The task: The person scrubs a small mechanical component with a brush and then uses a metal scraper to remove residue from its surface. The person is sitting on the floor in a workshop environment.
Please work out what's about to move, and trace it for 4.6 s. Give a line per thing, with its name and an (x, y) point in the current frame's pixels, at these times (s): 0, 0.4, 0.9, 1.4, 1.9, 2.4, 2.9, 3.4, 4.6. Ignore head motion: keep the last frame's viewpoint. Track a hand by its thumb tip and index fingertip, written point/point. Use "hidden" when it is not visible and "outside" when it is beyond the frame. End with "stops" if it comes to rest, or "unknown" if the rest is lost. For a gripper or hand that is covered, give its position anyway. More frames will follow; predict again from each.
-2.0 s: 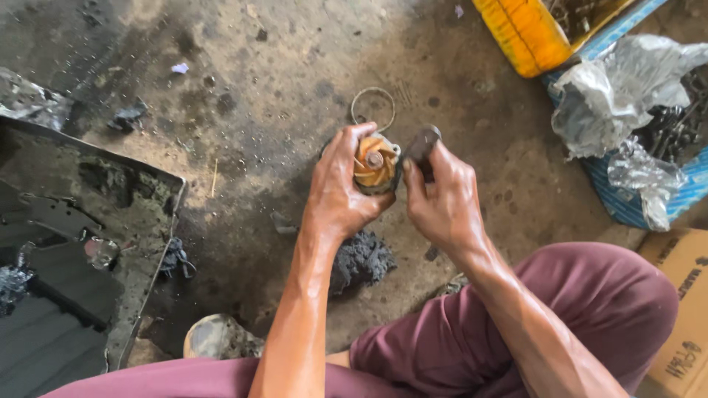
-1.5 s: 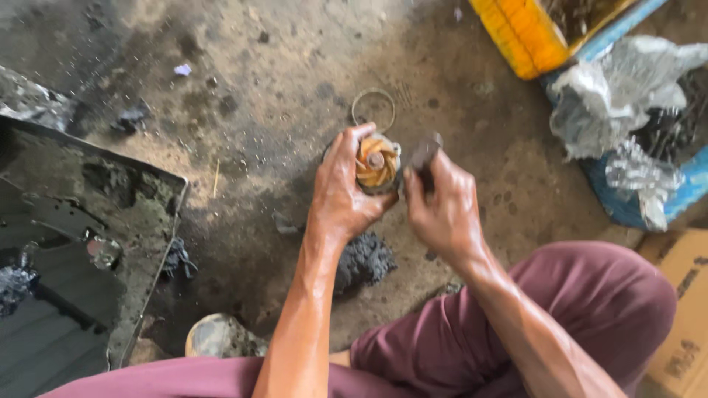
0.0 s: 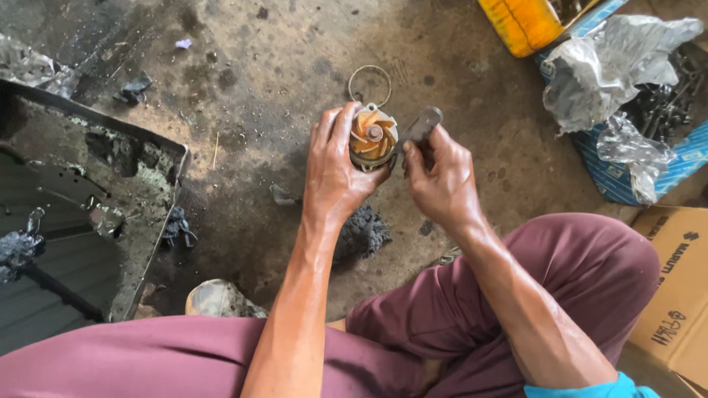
water pump with orange impeller: (372, 138) (374, 140) (372, 140) (371, 139) (373, 148) (357, 160) (346, 146) (360, 113) (370, 129)
flat metal scraper blade: (420, 128) (428, 120) (420, 132) (412, 138) (484, 130) (410, 157) (385, 148) (393, 115) (385, 111)
left hand: (387, 168)/(357, 104) (391, 163)/(357, 107) (393, 160)/(353, 104) (393, 170)/(351, 105) (400, 174)/(360, 118) (377, 181)/(339, 134) (331, 149)/(317, 127) (343, 120)/(345, 93) (353, 129)/(359, 94)
right hand: (409, 144)/(413, 142) (417, 132)/(423, 131) (407, 149)/(413, 144) (401, 155)/(407, 152) (462, 138)/(471, 122) (405, 162)/(410, 151) (385, 152)/(387, 143) (399, 140)/(397, 99) (392, 126)/(392, 91)

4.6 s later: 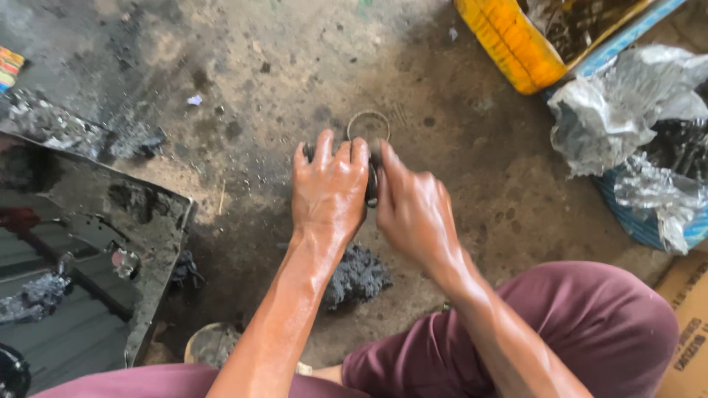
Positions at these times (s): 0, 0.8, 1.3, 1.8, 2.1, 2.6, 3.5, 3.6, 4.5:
water pump with orange impeller: (365, 177) (370, 179) (370, 180) (367, 180) (370, 175) (361, 152) (353, 188) (350, 191) (364, 179)
flat metal scraper blade: (376, 161) (383, 165) (382, 173) (377, 165) (378, 152) (372, 143) (379, 162) (375, 163) (385, 190)
left hand: (349, 176)/(353, 143) (362, 177)/(358, 148) (357, 180)/(357, 147) (357, 178)/(357, 144) (354, 175)/(358, 145) (346, 157)/(347, 143) (364, 194)/(362, 162) (368, 201)/(364, 172) (345, 184)/(350, 151)
right hand: (383, 177)/(383, 141) (389, 181)/(385, 150) (389, 196)/(390, 156) (384, 184)/(387, 142) (385, 174)/(390, 136) (379, 179)/(385, 135) (386, 173)/(384, 142) (387, 178)/(384, 145) (390, 216)/(396, 169)

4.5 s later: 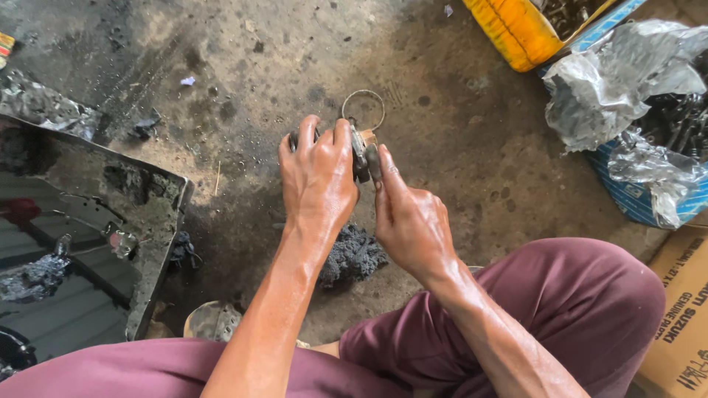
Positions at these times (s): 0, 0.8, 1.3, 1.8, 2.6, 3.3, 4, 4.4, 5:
water pump with orange impeller: (354, 155) (355, 159) (350, 163) (354, 171) (351, 157) (349, 154) (347, 156) (349, 160) (340, 158)
flat metal scraper blade: (374, 164) (366, 137) (370, 162) (367, 135) (373, 161) (368, 169) (363, 159) (394, 132) (355, 142)
left hand: (335, 161)/(339, 127) (347, 163)/(344, 128) (348, 163)/(343, 131) (354, 177)/(350, 149) (326, 166)/(341, 128) (329, 165)/(334, 142) (328, 159)/(334, 137) (334, 164)/(337, 146) (345, 165)/(339, 147)
right hand: (379, 190)/(384, 143) (378, 162)/(376, 123) (378, 177)/(379, 136) (378, 147)/(373, 129) (379, 186)/(385, 139) (378, 196)/(383, 152) (367, 163)/(373, 157) (399, 141)/(403, 136) (364, 161)/(366, 130)

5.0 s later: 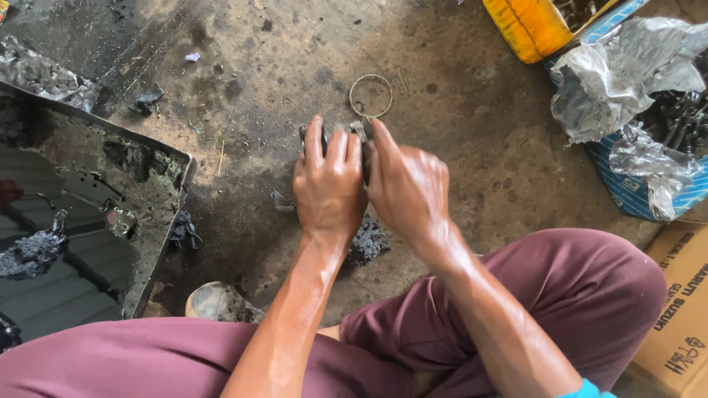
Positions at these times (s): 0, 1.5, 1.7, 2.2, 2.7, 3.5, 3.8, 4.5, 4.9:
water pump with orange impeller: (352, 148) (364, 162) (359, 158) (356, 154) (359, 154) (358, 155) (360, 155) stops
flat metal scraper blade: (368, 133) (379, 131) (390, 141) (353, 140) (353, 130) (356, 139) (357, 138) (371, 115) (381, 149)
left hand: (356, 156)/(351, 137) (354, 170)/(352, 121) (369, 191)/(342, 129) (350, 151)/(347, 136) (346, 152)/(347, 140) (346, 158)/(347, 144) (347, 160)/(347, 144) (345, 159)/(347, 140) (345, 161)/(349, 131)
right hand: (377, 152)/(379, 121) (388, 153)/(388, 130) (400, 150)/(400, 139) (377, 161)/(358, 142) (379, 151)/(359, 133) (386, 162)/(362, 143) (387, 162)/(362, 140) (389, 128)/(381, 115) (396, 158)/(400, 142)

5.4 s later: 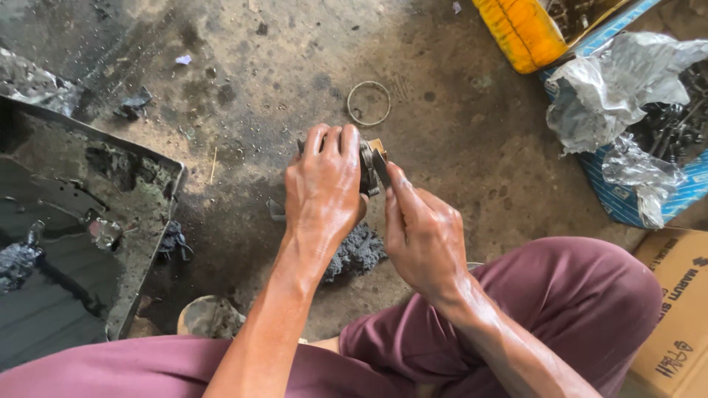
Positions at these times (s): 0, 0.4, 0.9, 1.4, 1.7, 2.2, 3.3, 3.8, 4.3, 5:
water pump with orange impeller: (362, 168) (370, 171) (367, 169) (365, 172) (362, 168) (357, 169) (355, 154) (355, 164) (339, 156) (347, 162)
flat metal scraper blade: (382, 169) (389, 173) (380, 150) (384, 168) (385, 164) (381, 133) (375, 143) (376, 167) (366, 133) (380, 168)
left hand: (349, 185)/(352, 143) (349, 173)/(355, 133) (348, 177)/(359, 135) (350, 178)/(357, 138) (354, 181)/(358, 137) (360, 170)/(363, 133) (354, 177)/(356, 124) (357, 177)/(351, 128) (360, 177)/(349, 131) (361, 191)/(347, 133)
right hand: (391, 191)/(392, 159) (396, 202)/(399, 170) (391, 186)/(391, 142) (393, 197)/(393, 156) (393, 194)/(391, 153) (395, 142)/(392, 114) (381, 178)/(389, 133) (384, 186)/(388, 142) (377, 159)/(375, 120) (386, 205)/(392, 156)

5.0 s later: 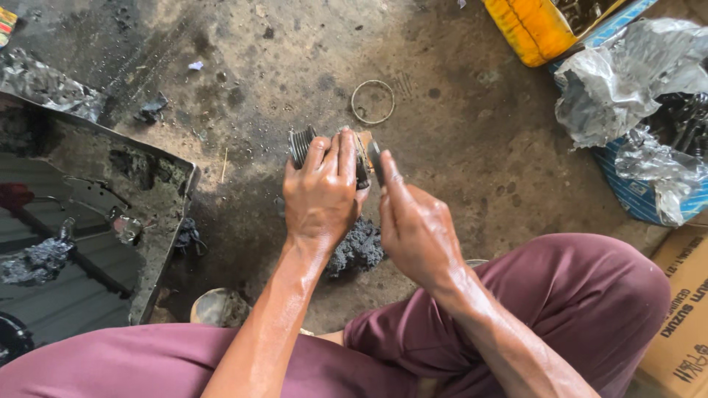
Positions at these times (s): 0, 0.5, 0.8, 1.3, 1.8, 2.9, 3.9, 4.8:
flat metal scraper blade: (377, 163) (363, 153) (371, 146) (364, 159) (359, 137) (371, 157) (374, 173) (379, 175)
left hand: (362, 186)/(345, 130) (341, 163)/(340, 125) (356, 179)/(340, 127) (351, 167)/(340, 126) (351, 165)/(346, 131) (363, 182)/(349, 144) (354, 171)/(348, 145) (356, 172)/(351, 145)
right hand: (384, 199)/(389, 151) (377, 206)/(373, 155) (375, 192)/(382, 146) (366, 194)/(377, 146) (380, 185)/(375, 135) (384, 179)/(375, 157) (384, 171)/(361, 152) (391, 170)/(370, 151)

